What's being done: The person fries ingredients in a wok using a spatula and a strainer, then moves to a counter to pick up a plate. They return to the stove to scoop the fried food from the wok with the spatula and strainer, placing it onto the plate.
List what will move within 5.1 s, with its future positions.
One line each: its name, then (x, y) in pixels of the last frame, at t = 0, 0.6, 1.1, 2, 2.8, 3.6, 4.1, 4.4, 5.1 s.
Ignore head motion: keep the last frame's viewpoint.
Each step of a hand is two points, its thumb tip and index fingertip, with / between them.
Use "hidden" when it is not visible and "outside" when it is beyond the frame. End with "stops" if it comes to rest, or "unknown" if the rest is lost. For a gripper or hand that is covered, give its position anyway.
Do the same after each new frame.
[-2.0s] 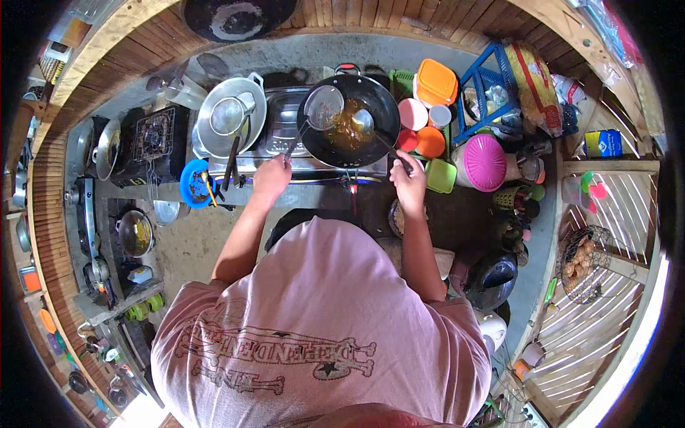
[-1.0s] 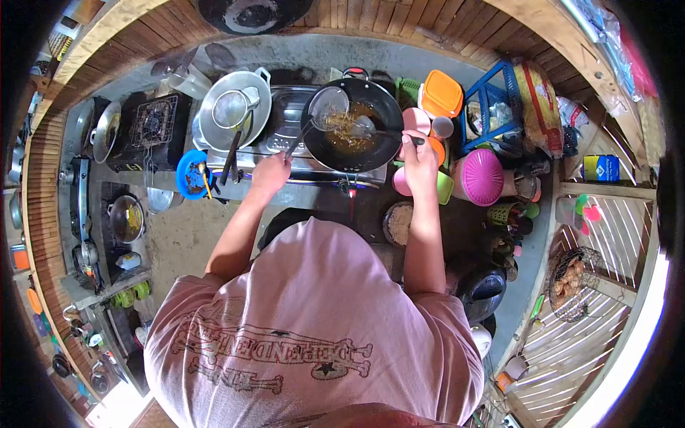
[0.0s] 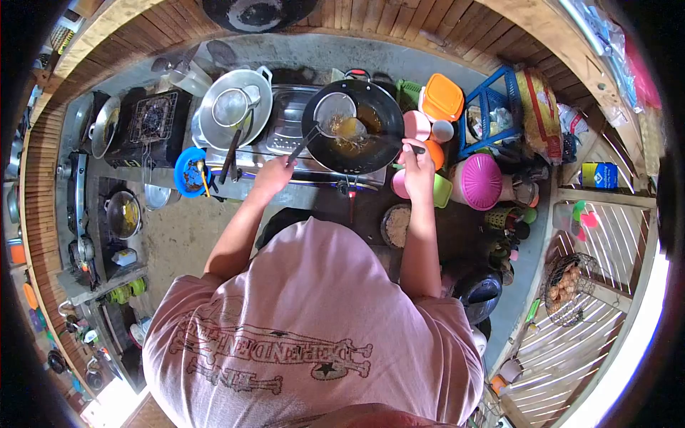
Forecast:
metal mesh strainer with long handle: (331, 117) (330, 116) (330, 116) (333, 115) (331, 117) (334, 120) (340, 121) (339, 115) (319, 106)
metal spatula with black handle: (381, 138) (383, 136) (384, 133) (398, 139) (387, 144) (401, 151) (412, 134) (410, 143) (385, 137)
left hand: (295, 159)/(289, 160) (290, 158)/(284, 161) (294, 159)/(287, 161) (298, 158)/(291, 160) (296, 158)/(289, 159) (296, 163)/(297, 163) (304, 163)/(308, 164) (303, 161)/(309, 162) (281, 161)/(286, 161)
right hand: (405, 143)/(403, 139) (413, 143)/(410, 139) (408, 138)/(406, 134) (418, 135)/(419, 133) (407, 142)/(407, 141) (420, 145)/(420, 144) (433, 141)/(433, 136) (431, 145)/(431, 143) (413, 149)/(410, 144)

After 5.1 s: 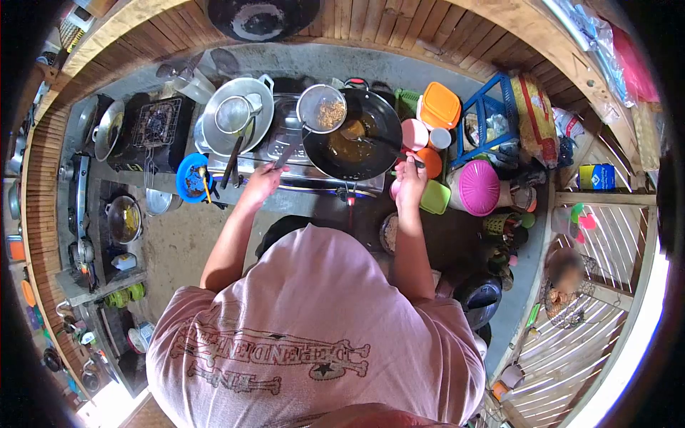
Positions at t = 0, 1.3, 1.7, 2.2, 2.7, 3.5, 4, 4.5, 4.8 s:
metal mesh strainer with long handle: (319, 113) (336, 125) (325, 112) (316, 105) (326, 108) (331, 110) stops
metal spatula with black handle: (383, 143) (388, 123) (407, 138) (400, 156) (388, 150) (369, 145) stops
left hand: (281, 167)/(287, 167) (295, 170)/(302, 173) (285, 165)/(292, 166) (275, 160)/(282, 161) (285, 164)/(292, 166) (292, 163)/(298, 169) stops
right hand: (410, 155)/(408, 151) (409, 183)/(410, 176) (437, 171)/(436, 165) (423, 175)/(421, 170) (412, 168)/(411, 161) (410, 225)/(416, 221) (394, 226)/(400, 217) (402, 226)/(402, 224) (404, 229)/(409, 224)

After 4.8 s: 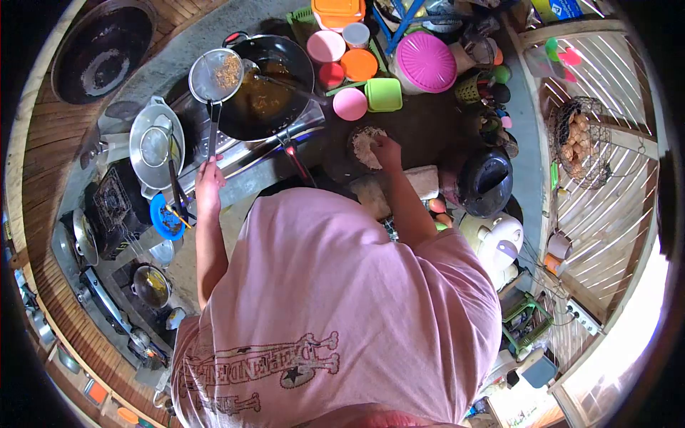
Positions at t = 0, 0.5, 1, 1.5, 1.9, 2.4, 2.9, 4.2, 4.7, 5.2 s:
metal mesh strainer with long handle: (217, 81) (214, 82) (214, 82) (213, 83) (210, 85) (202, 89) (202, 95) stops
handful of pale sliced garlic: (376, 144) (378, 146) (378, 145) (381, 148) (384, 146) (386, 137) (296, 83) (228, 39) (260, 76) (258, 106)
right hand: (371, 142)/(374, 134) (374, 144)/(376, 139) (375, 141)/(377, 138) (378, 143)/(377, 138) (380, 139)/(379, 143) (376, 141)/(382, 139) (283, 92)/(285, 90) (201, 56)/(196, 54) (239, 81)/(236, 86) (222, 65)/(216, 66)

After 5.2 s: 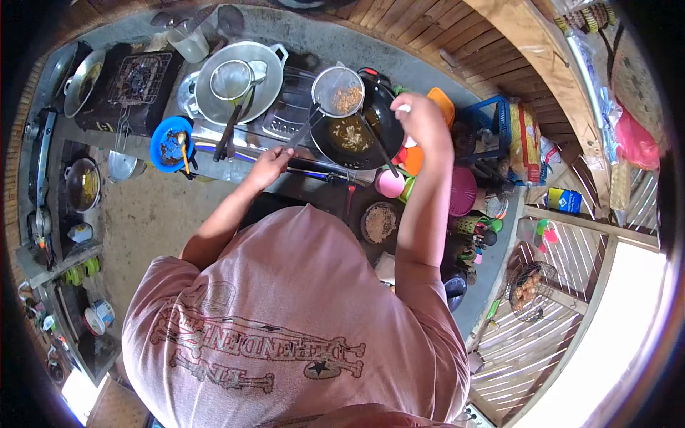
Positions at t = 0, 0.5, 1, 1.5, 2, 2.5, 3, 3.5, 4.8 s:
left hand: (292, 146)/(294, 154) (289, 139)/(292, 146) (286, 133)/(287, 141) (283, 133)/(285, 141) (282, 132)/(285, 141) (281, 134)/(284, 142) (279, 135)/(283, 142) (276, 136)/(280, 142) (275, 137)/(278, 145)
right hand: (403, 107)/(398, 102) (405, 105)/(402, 98) (395, 109)/(396, 105) (394, 113)/(396, 107) (396, 107)/(395, 103) (395, 98)/(397, 94) (424, 80)/(424, 73) (418, 88)/(419, 85) (394, 179)/(414, 175)

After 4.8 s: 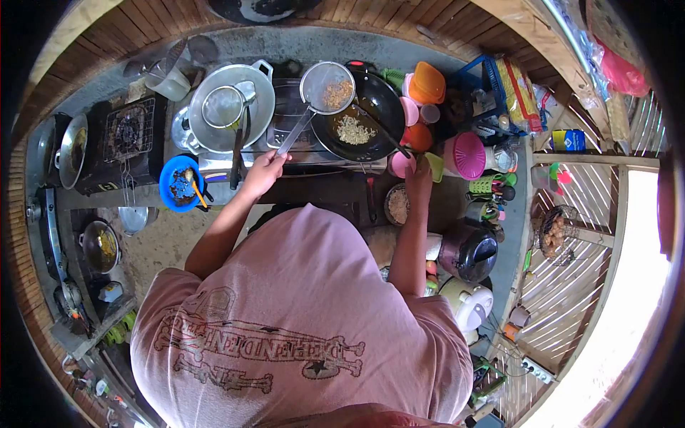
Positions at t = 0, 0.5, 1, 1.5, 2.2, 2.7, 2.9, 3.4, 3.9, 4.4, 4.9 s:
metal spatula with black handle: (381, 128) (379, 126) (380, 117) (383, 126) (404, 157) (405, 152) (400, 152) (402, 154) stops
left hand: (285, 152)/(289, 158) (292, 160)/(297, 165) (295, 171)/(300, 173) (291, 167)/(296, 172) (298, 164)/(303, 168) (299, 163)/(305, 167) stops
right hand: (407, 161)/(424, 152) (405, 146)/(415, 142) (409, 130)/(417, 126) (398, 135)/(398, 129) (422, 175)/(421, 165) (424, 170)/(424, 162) (420, 171)/(420, 163) stops

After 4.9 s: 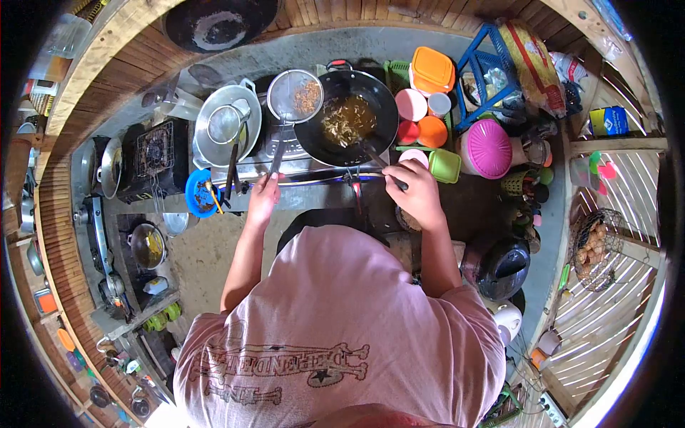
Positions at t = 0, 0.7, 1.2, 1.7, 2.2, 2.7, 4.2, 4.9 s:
metal spatula with black handle: (377, 158) (383, 160) (381, 147) (385, 138) (393, 119) (395, 116) (373, 137) (368, 114)
right hand: (391, 176)/(389, 169) (393, 175)/(392, 167) (395, 169)/(394, 163) (398, 158)/(400, 151) (402, 130)/(408, 126) (408, 126)/(412, 123) (377, 141)/(380, 135) (380, 122)/(383, 117)

